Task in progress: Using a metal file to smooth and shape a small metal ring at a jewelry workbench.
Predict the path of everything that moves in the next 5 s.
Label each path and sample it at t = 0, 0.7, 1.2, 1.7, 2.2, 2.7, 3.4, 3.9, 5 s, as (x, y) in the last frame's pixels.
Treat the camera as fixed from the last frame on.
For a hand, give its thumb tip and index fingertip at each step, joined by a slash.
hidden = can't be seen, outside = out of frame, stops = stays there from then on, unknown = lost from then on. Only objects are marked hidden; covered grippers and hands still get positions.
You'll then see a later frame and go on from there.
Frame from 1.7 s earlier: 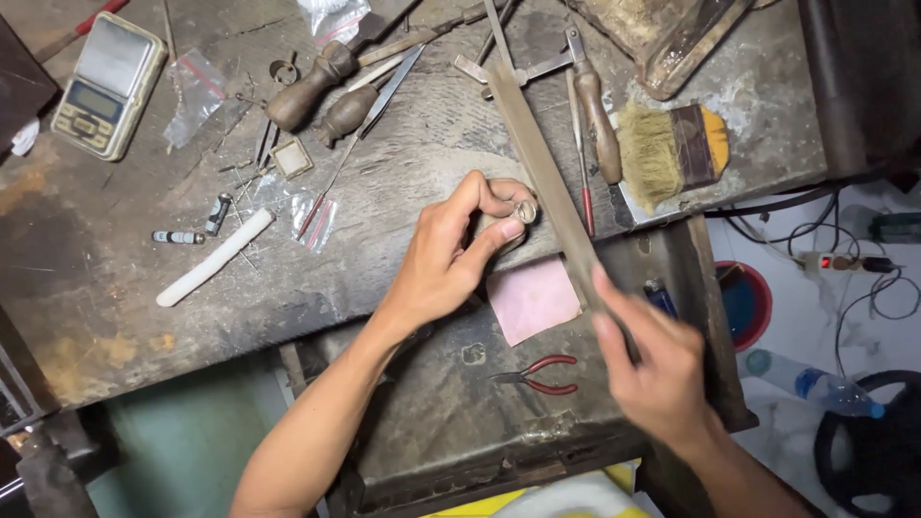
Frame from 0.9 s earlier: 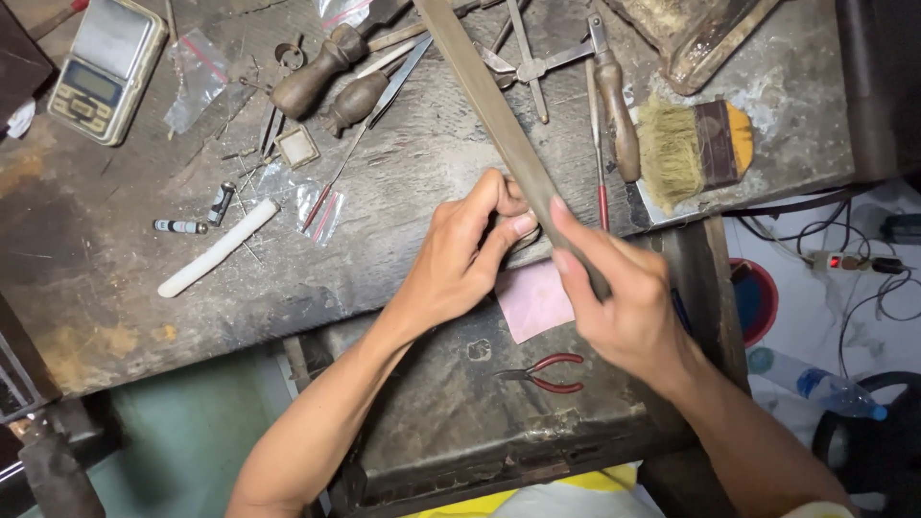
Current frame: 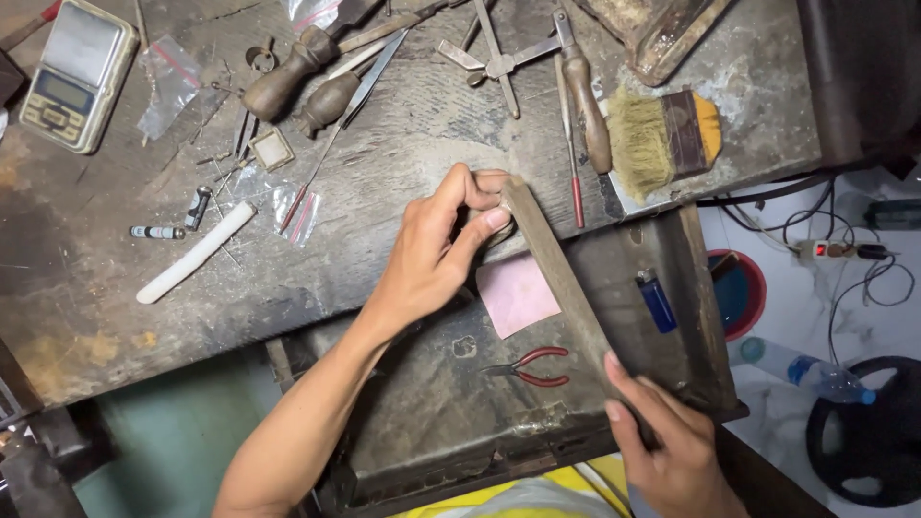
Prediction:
long flat metal file: (581, 319) (468, 117) (580, 283) (541, 237) (471, 129) (585, 329) (460, 108) (579, 313) (466, 127)
right hand: (610, 404)/(606, 363) (520, 230)/(516, 179) (610, 376)/(609, 332) (574, 333)/(578, 280) (530, 239)/(522, 191) (618, 409)/(611, 373) (517, 226)/(510, 178) (611, 398)/(610, 358) (523, 236)/(516, 185)

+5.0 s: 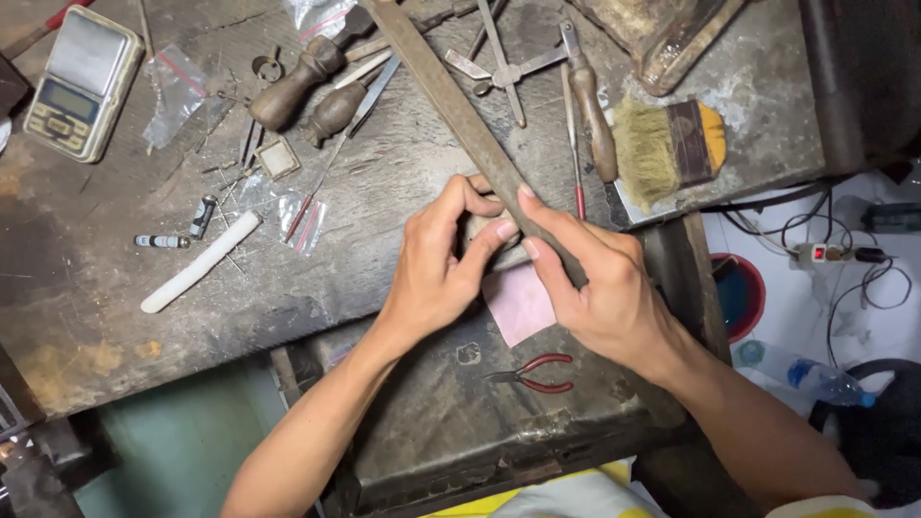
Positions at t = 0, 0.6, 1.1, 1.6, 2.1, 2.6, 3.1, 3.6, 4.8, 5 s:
long flat metal file: (476, 138) (595, 324) (496, 159) (565, 233) (549, 245) (483, 129) (592, 328) (477, 142) (515, 194) (464, 127)
right hand: (533, 246)/(526, 196) (631, 410)/(626, 370) (544, 262)/(541, 211) (601, 329)/(606, 282) (587, 341)/(588, 289) (544, 237)/(537, 189) (625, 408)/(623, 368) (535, 250)/(528, 201) (558, 295)/(556, 240) (524, 235)/(517, 185)

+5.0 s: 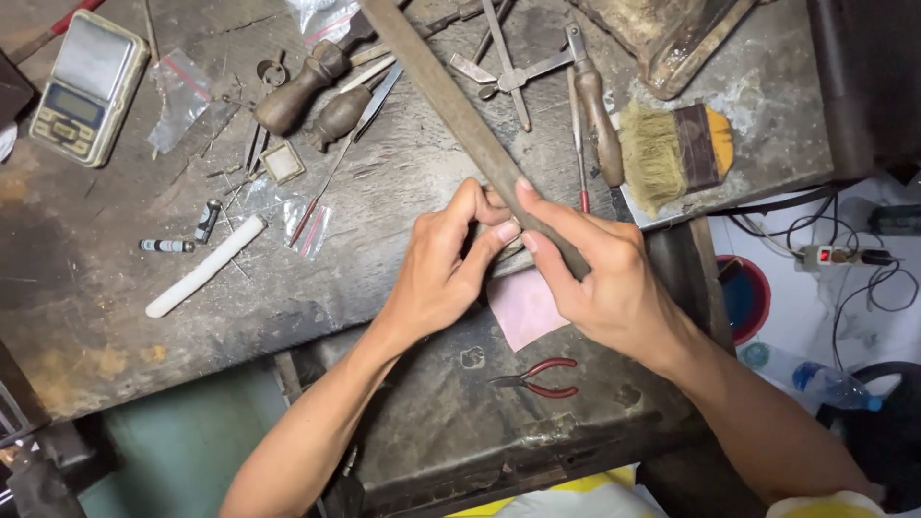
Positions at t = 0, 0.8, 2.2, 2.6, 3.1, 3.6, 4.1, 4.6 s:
long flat metal file: (472, 132) (594, 319) (589, 308) (473, 136) (589, 287) (554, 253) (485, 144) (590, 332)
right hand: (531, 242)/(525, 191) (633, 405)/(630, 355) (620, 399)/(619, 354) (532, 252)/(527, 199) (623, 382)/(623, 337) (591, 349)/(592, 296) (542, 252)/(537, 203) (625, 414)/(620, 375)

